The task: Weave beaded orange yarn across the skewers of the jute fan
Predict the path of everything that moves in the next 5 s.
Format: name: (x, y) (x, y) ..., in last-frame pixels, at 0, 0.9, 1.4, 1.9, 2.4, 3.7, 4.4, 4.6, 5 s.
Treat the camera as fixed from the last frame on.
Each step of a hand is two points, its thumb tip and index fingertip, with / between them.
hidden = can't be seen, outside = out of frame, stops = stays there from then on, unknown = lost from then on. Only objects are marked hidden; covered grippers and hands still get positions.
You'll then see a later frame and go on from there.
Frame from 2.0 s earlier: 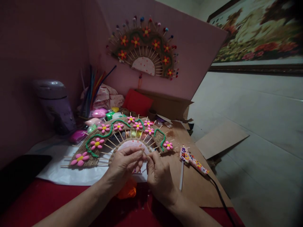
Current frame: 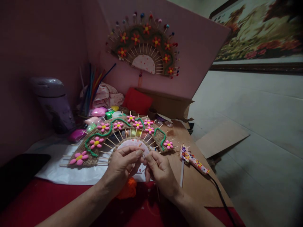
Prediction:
long wooden skewer: hidden hidden hidden hidden hidden (159, 180) (171, 163) (174, 154) (174, 156)
left hand: (144, 152)/(142, 152) (145, 153)/(143, 155) (145, 154)/(141, 156) (144, 154)/(141, 156) (146, 151)/(140, 161) (147, 157)/(145, 160) (145, 154)/(144, 150) (145, 156)/(145, 149) (145, 157)/(145, 152)
right hand: (146, 155)/(144, 166) (147, 157)/(144, 169) (147, 160)/(144, 169) (147, 160)/(144, 169) (161, 148)/(159, 152) (154, 151)/(155, 160) (167, 159)/(164, 148) (167, 151)/(161, 149) (165, 154)/(156, 157)

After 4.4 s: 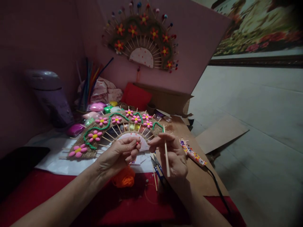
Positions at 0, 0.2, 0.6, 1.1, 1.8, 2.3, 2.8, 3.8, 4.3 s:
long wooden skewer: (166, 152) (170, 144) (170, 145) (169, 152) (170, 152) (170, 152) (169, 154) (170, 155) (167, 161)
left hand: (142, 145)/(141, 142) (142, 146)/(142, 140) (142, 147)/(142, 144) (142, 148)/(141, 146) (143, 150)/(141, 149) (144, 150)/(141, 149) (144, 149)/(141, 148) stops
right hand: (163, 148)/(160, 138) (163, 141)/(157, 140) (161, 144)/(152, 147) (158, 150)/(150, 152) (156, 150)/(149, 152) (157, 150)/(149, 153) (155, 152)/(148, 153) (156, 154)/(148, 154) (153, 155)/(146, 147)

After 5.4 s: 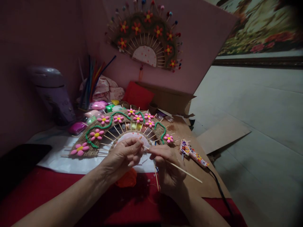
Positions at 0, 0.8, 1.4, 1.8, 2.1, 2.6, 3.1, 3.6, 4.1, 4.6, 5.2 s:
orange yarn: (127, 178) (127, 179) (127, 179) (127, 179) (127, 180) (127, 180) (127, 180) (127, 180) (125, 180) (123, 175) (123, 170)
long wooden skewer: (172, 164) (171, 163) (170, 163) (169, 162) (169, 163) (171, 163) (171, 160) (170, 162) (166, 166) (161, 148) hidden
left hand: (144, 143)/(141, 147) (143, 142)/(142, 145) (143, 143)/(142, 148) (144, 143)/(142, 149) (144, 142)/(144, 149) (146, 146)/(143, 150) (145, 148)/(141, 151) (146, 147)/(142, 151) (146, 148)/(145, 147) (142, 143)/(139, 140) (136, 139)/(133, 141)
right hand: (157, 158)/(149, 153) (154, 158)/(148, 152) (152, 159)/(147, 152) (154, 158)/(147, 152) (154, 159)/(147, 154) (156, 158)/(149, 156) (154, 157)/(150, 153) (152, 157)/(149, 154) (151, 159)/(148, 154) (158, 143)/(154, 145) (153, 139)/(150, 145)

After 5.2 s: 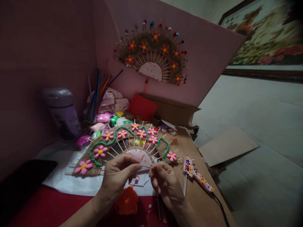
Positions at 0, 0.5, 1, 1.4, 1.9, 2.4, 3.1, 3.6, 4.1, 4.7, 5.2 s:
left hand: (140, 165)/(138, 166) (141, 167)/(139, 169) (142, 167)/(141, 166) (144, 171)/(141, 172) (147, 175)/(144, 176) (148, 176)/(146, 178) (149, 176)/(147, 176) (150, 175)/(146, 178) (150, 175)/(146, 175) stops
right hand: (158, 165)/(154, 169) (156, 168)/(152, 172) (150, 172)/(149, 183) (147, 177)/(148, 181) (148, 177)/(147, 187) (148, 179)/(148, 185) (148, 178)/(150, 184) (150, 177)/(148, 184) (149, 176)/(149, 184) (151, 174)/(149, 183) (149, 177)/(150, 182)

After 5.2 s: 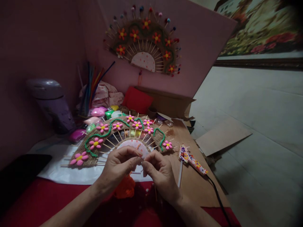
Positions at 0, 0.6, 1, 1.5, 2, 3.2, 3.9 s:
long wooden skewer: hidden hidden hidden hidden hidden (153, 155) (147, 149)
left hand: (142, 158)/(140, 159) (139, 156)/(137, 156) (132, 150)/(131, 151) (132, 150)/(131, 152) (133, 153)/(133, 154) (133, 150)/(135, 152) (136, 152)/(139, 151)
right hand: (143, 162)/(144, 166) (143, 161)/(144, 168) (143, 160)/(144, 169) (145, 157)/(146, 165) (146, 157)/(146, 164) (142, 154)/(141, 155) (137, 153)/(135, 152)

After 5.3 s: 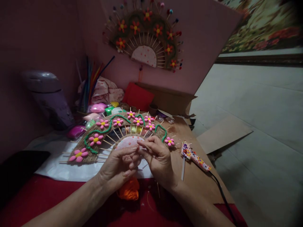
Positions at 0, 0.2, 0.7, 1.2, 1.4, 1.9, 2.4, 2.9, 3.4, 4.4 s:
orange yarn: (128, 189) (127, 188) (126, 187) (122, 190) (125, 189) (124, 189) (122, 192) (120, 193) (120, 194) (124, 189)
left hand: (137, 149)/(137, 149) (135, 150)/(135, 150) (122, 139)/(121, 138) (115, 134)/(114, 134) (114, 134)/(113, 135) (116, 136)/(114, 136) (117, 136)/(115, 135) (116, 136)/(113, 137) (116, 136)/(112, 136) (118, 136)/(117, 134)
right hand: (141, 149)/(137, 143) (151, 144)/(145, 145) (149, 162)/(151, 164) (123, 165)/(121, 164) (120, 165)/(122, 165) (135, 153)/(133, 155) (140, 149)/(133, 146) (130, 167)/(124, 172) (127, 167)/(131, 169) (149, 140)/(152, 140)

